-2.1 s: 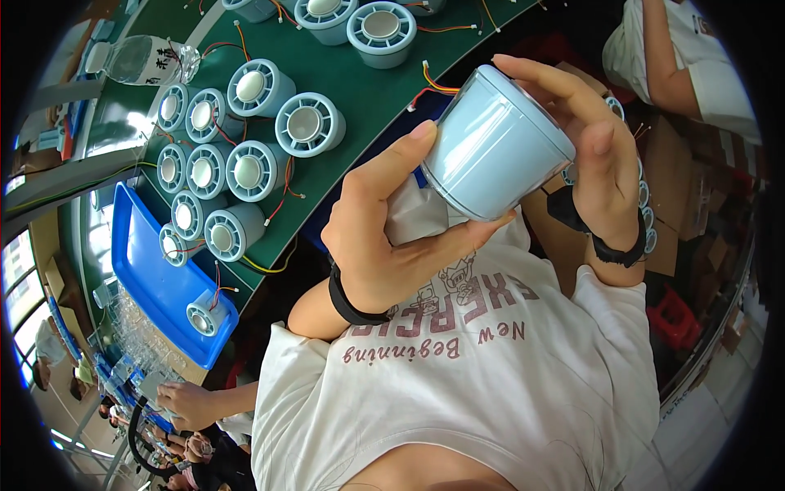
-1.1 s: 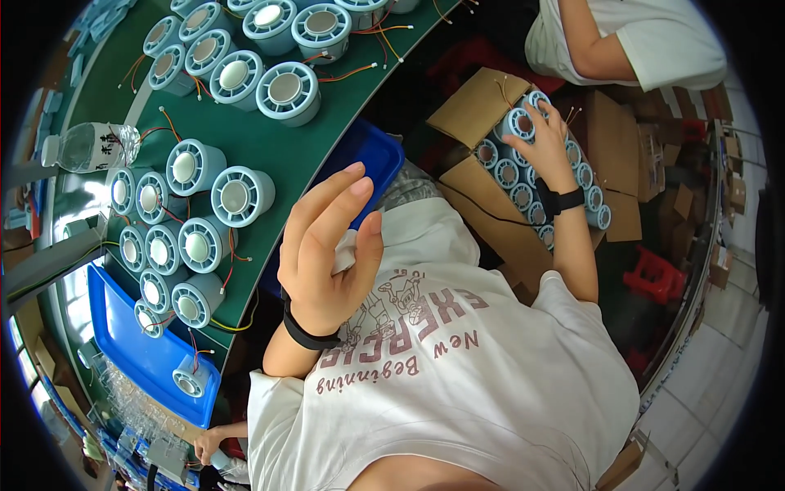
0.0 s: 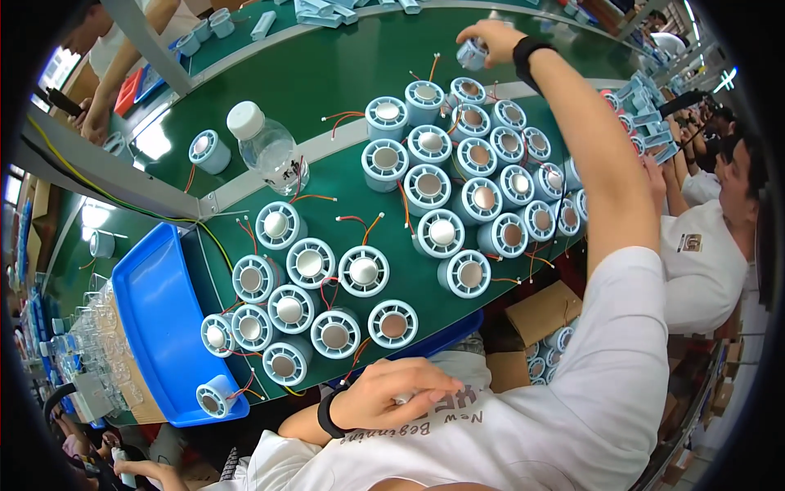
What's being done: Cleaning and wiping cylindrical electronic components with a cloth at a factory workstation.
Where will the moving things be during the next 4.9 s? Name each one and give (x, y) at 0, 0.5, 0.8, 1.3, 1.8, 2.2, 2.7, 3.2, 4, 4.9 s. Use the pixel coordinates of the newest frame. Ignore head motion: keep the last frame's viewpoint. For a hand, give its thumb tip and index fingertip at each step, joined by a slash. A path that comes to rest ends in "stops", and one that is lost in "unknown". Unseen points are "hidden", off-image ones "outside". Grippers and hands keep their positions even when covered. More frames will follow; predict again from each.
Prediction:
light blue cylindrical component: (473, 53) (496, 320) (496, 355) (500, 364) (505, 361) (581, 353) (571, 359) (562, 361) stops
light blue cylindrical component: hidden hidden hidden hidden hidden (375, 94) (375, 94) (375, 94) (387, 92) (498, 361)
white wiping cloth: (405, 396) (438, 383) (426, 384) (437, 403) (439, 392) (420, 385) (449, 381) (438, 385) (418, 393) (448, 403)
left hand: (437, 398)/(459, 386) (475, 360)/(458, 317) (475, 393)/(461, 319) (462, 418)/(465, 324) (450, 389)/(446, 314) (428, 376)/(447, 316) (451, 374)/(476, 323) (445, 387)/(480, 386) (437, 370)/(414, 320) (467, 426)/(466, 343)
right hand: (493, 65)/(460, 38) (525, 346)/(489, 269) (535, 380)/(506, 305) (535, 379)/(489, 338) (538, 390)/(501, 333) (573, 361)/(589, 345) (562, 356)/(593, 347) (509, 43)/(511, 19) (421, 121)/(384, 59) (540, 386)/(482, 347)

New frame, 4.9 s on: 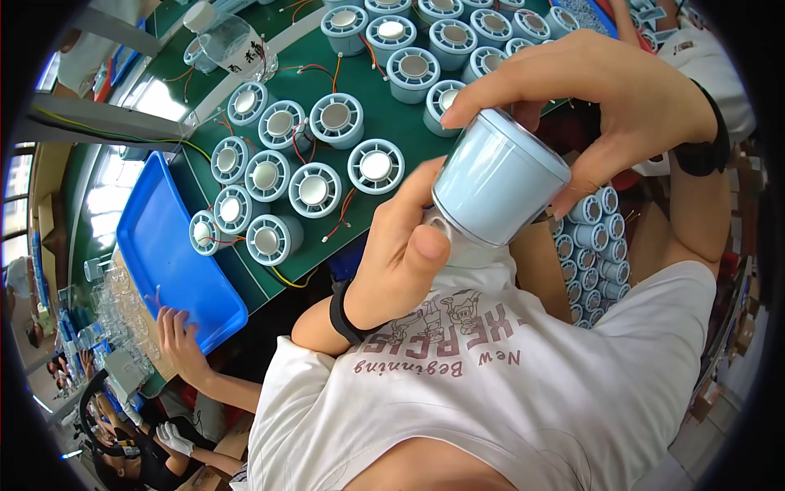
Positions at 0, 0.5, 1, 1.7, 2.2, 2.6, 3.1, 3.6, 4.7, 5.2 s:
light blue cylindrical component: (499, 178) (485, 181) (619, 249) (598, 261) stops
light blue cylindrical component: (200, 55) (200, 55) (200, 55) (200, 55) (200, 55) outside (331, 3) (490, 169) (615, 244) (598, 279)
white wiping cloth: (439, 230) (456, 233) (470, 236) hidden hidden hidden (372, 211) (423, 228) (477, 247) (519, 264)
left hand: (465, 249)/(451, 157) (438, 221)/(463, 177) (473, 196)/(484, 161) (510, 219)/(515, 180) (461, 233)/(487, 206) (404, 218)/(430, 198) (426, 180)/(346, 104) (487, 248)/(440, 137) (478, 187)/(494, 244) (535, 213)/(523, 253)
right hand: (560, 202)/(455, 122) (558, 252)/(452, 121) (608, 264)/(630, 240) (594, 253)/(628, 237) outside outside (393, 16)/outside (547, 194)/(490, 99) (620, 263)/(619, 219) (588, 283)/(612, 268)

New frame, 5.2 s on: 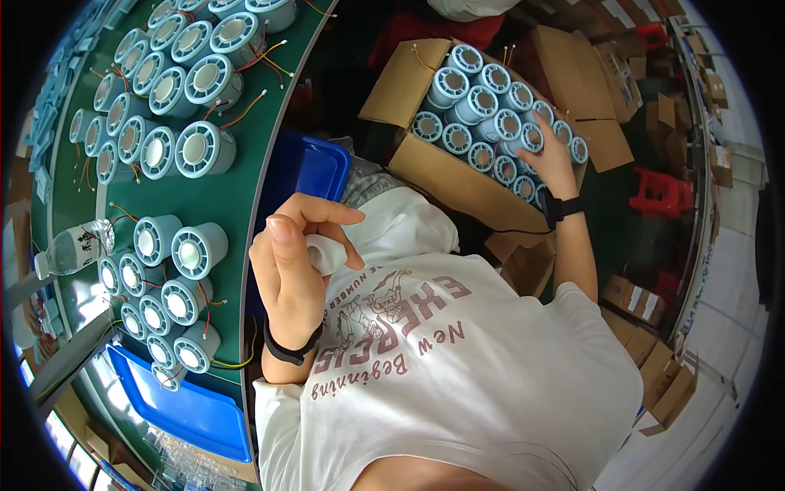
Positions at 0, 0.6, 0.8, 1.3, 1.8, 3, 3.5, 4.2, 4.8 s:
light blue cylindrical component: (83, 126) (83, 126) (83, 126) (119, 55) (68, 108) (276, 208) (332, 200) (346, 149) (103, 212)
white wiping cloth: (325, 254) hidden hidden hidden (213, 288) (240, 298) (292, 283) hidden hidden
left hand: (265, 213)/(349, 220) (267, 236)/(325, 236) (258, 246)/(308, 247) (219, 253)/(260, 251) (231, 237)/(140, 223) (243, 319)/(254, 199) (225, 257)/(330, 202) (323, 292)/(307, 243) (252, 331)/(261, 311)
right hand: (517, 150)/(532, 118) (372, 23)/outside unknown

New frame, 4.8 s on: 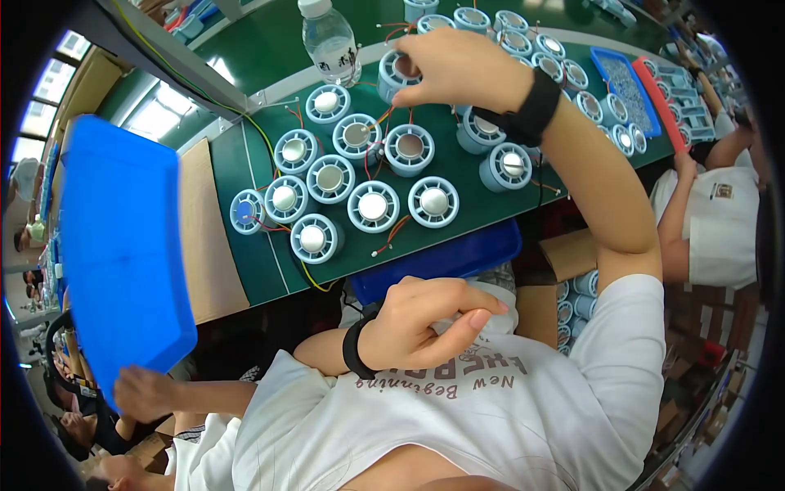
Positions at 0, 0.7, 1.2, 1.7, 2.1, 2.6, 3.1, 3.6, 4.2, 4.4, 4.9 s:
light blue cylindrical component: (400, 76) (387, 103) stops
light blue cylindrical component: (421, 7) (446, 1) outside (530, 213) (550, 242) (562, 247) (636, 329) (587, 372) hidden hidden hidden
white wiping cloth: hidden hidden hidden (474, 275) (475, 277) (480, 272) (521, 274) (541, 280) (521, 271) (511, 264) (472, 290)
left hand: (479, 312)/(495, 308) (477, 263)/(489, 259) (481, 263)/(497, 241) (484, 217)/(522, 217) (527, 300)/(503, 195) (514, 268)/(550, 269) (525, 270)/(564, 283) (541, 258)/(576, 239) (525, 251)/(553, 224) (525, 249)/(551, 230) (496, 272)/(535, 266)
right hand: (404, 102)/(408, 60) (443, 7)/outside outside (584, 230)/(514, 156) (639, 257)/(579, 176) (615, 280)/(558, 191) (622, 344)/(645, 318) (575, 369)/(602, 370) (575, 334)/(604, 322) (575, 335)/(610, 318) (573, 15)/outside

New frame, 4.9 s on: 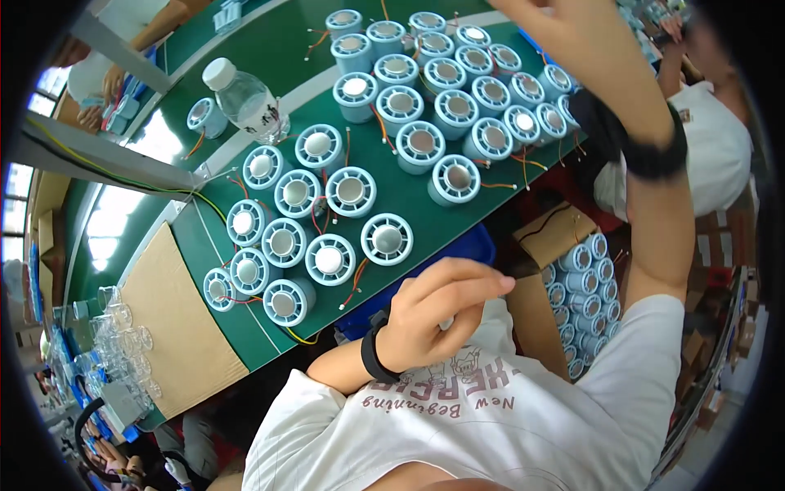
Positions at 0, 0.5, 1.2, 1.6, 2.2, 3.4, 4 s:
light blue cylindrical component: (345, 25) (367, 11) (443, 222) (452, 256) (631, 294) hidden hidden
light blue cylindrical component: (207, 117) (207, 117) (207, 117) (207, 117) (207, 117) hidden outside
white wiping cloth: (445, 323) (430, 308) (404, 285) (419, 318) (468, 297) hidden hidden
left hand: (467, 296)/(503, 286) (423, 306)/(454, 292) (472, 270)/(387, 181) (368, 247)/(472, 242) (472, 248)/(496, 249) (493, 286)/(507, 277) (444, 265)/(460, 253)
right hand: (489, 1)/outside (372, 17)/outside (469, 250)/(429, 172) (509, 278)/(436, 214) (620, 330)/(642, 281) outside outside

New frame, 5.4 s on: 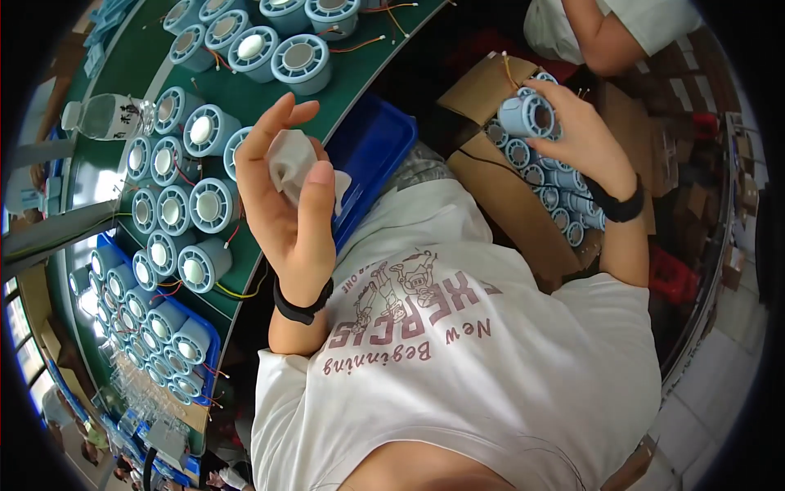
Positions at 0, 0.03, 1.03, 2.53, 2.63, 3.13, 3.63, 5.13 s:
light blue cylindrical component: (239, 153) (239, 153) (239, 153) (239, 153) (239, 153) (239, 153) (229, 191) (150, 264)
white wiping cloth: (294, 163) (303, 157) (368, 156) (262, 155) (233, 174) (94, 69) (81, 100) (112, 62)
clear plastic bottle with white cap: (110, 118) (110, 118) (110, 118) (110, 118) (110, 118) (110, 118) (114, 119) (126, 109)
left hand: (334, 166)/(293, 104) (334, 164)/(298, 101) (345, 168)/(339, 134) (246, 163)/(236, 152) (208, 173)/(216, 171) (222, 137)/(234, 141) (286, 156)/(267, 120) (224, 255)/(147, 296)
right hand: (538, 139)/(528, 83) (532, 142)/(523, 90) (378, 158)/(355, 118) (268, 148)/(251, 130) (253, 162)/(238, 145) (67, 93)/(78, 88) (81, 118)/(81, 96) (94, 91)/(88, 72)

